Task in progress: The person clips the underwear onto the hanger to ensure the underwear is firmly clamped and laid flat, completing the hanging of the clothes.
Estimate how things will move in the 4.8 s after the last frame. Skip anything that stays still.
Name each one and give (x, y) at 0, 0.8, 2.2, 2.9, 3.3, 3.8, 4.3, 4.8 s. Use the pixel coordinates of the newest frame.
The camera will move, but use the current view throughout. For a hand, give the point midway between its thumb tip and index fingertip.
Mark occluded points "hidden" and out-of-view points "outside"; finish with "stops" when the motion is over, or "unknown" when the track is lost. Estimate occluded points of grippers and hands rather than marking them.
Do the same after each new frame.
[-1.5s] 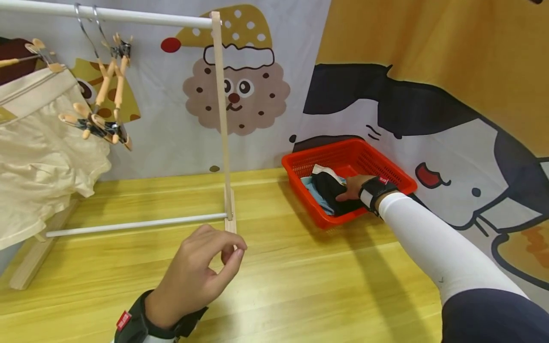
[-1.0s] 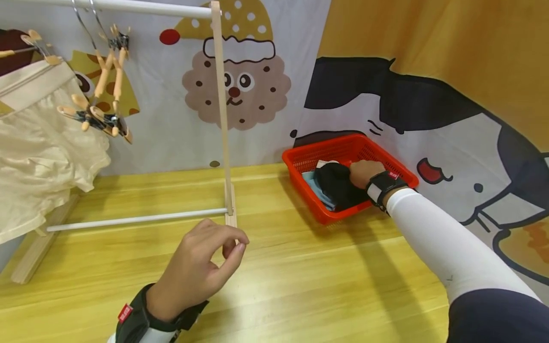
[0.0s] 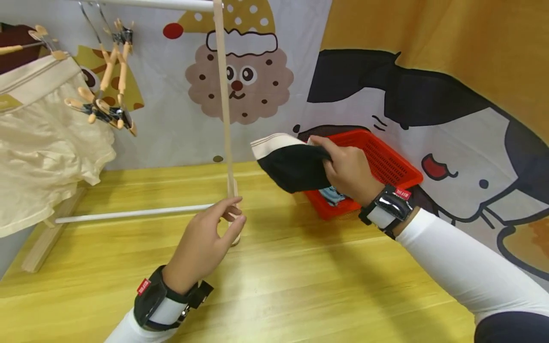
black boxer briefs with cream waistband: (293, 164) (251, 244) (250, 226) (246, 244) (244, 290) (241, 275) stops
left hand: (247, 209) (234, 230) (201, 197) (186, 214) (186, 244) (188, 236) stops
right hand: (323, 147) (271, 242) (283, 211) (298, 218) (295, 243) (282, 226) (283, 223) (287, 224)

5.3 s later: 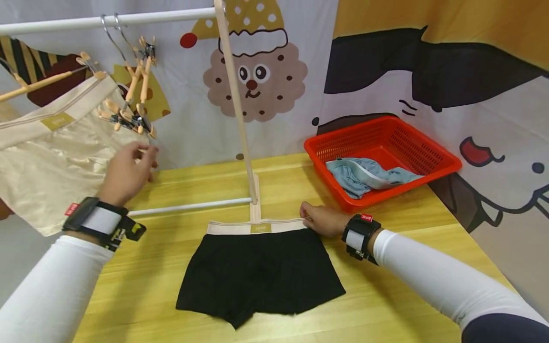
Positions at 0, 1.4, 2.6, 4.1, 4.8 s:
wooden clip hanger: (134, 84) (136, 79) (89, 140) (247, 241) (256, 206)
left hand: (157, 152) (134, 75) (89, 128) (242, 242) (207, 206)
right hand: (306, 222) (306, 223) (307, 224) (297, 214) (307, 200)

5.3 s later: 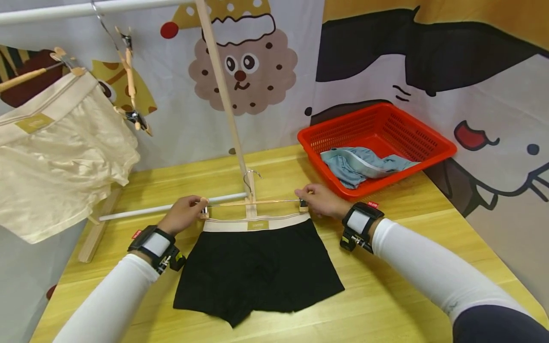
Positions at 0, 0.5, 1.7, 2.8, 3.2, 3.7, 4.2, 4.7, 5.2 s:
black boxer briefs with cream waistband: (258, 268) (258, 268) (269, 273) (269, 275) (268, 275) (268, 275) (266, 275) (264, 276) (258, 276)
wooden clip hanger: (252, 202) (253, 206) (254, 209) (252, 210) stops
left hand: (209, 202) (209, 206) (300, 220) (302, 225) (301, 225) (300, 223) (298, 221) (293, 219) (226, 225)

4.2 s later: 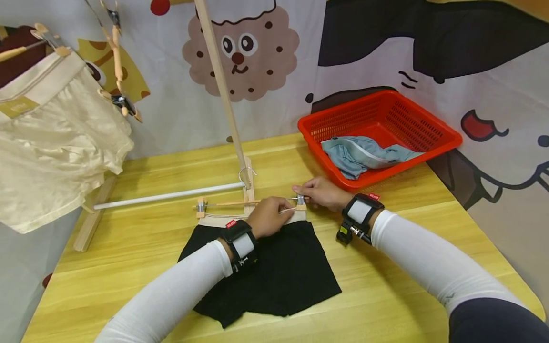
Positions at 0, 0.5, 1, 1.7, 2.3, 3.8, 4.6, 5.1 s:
black boxer briefs with cream waistband: (264, 267) (262, 267) (256, 267) (250, 268) stops
left hand: (297, 213) (292, 211) (223, 216) (201, 226) (202, 225) (199, 216) stops
right hand: (301, 196) (300, 198) (298, 198) (237, 210) (213, 207) (197, 200) (198, 196) (198, 195)

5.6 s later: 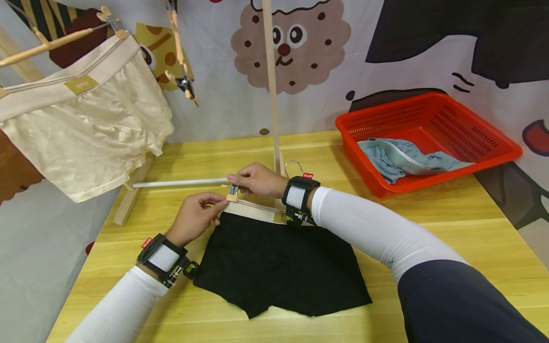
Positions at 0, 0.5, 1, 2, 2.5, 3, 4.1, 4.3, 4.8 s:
black boxer briefs with cream waistband: (279, 262) (278, 263) (278, 263) (281, 268) (272, 270) (245, 273) (130, 164) (118, 138) (108, 124)
wooden clip hanger: (280, 198) (278, 201) (279, 201) (281, 202) (266, 204) (234, 204) (94, 88) (74, 54) (69, 39)
left hand: (230, 203) (232, 201) (234, 203) (229, 209) (238, 202) (210, 220) (64, 106) (41, 77) (37, 57)
right hand: (236, 185) (232, 189) (253, 194) (323, 210) (312, 208) (289, 161) (270, 105) stops

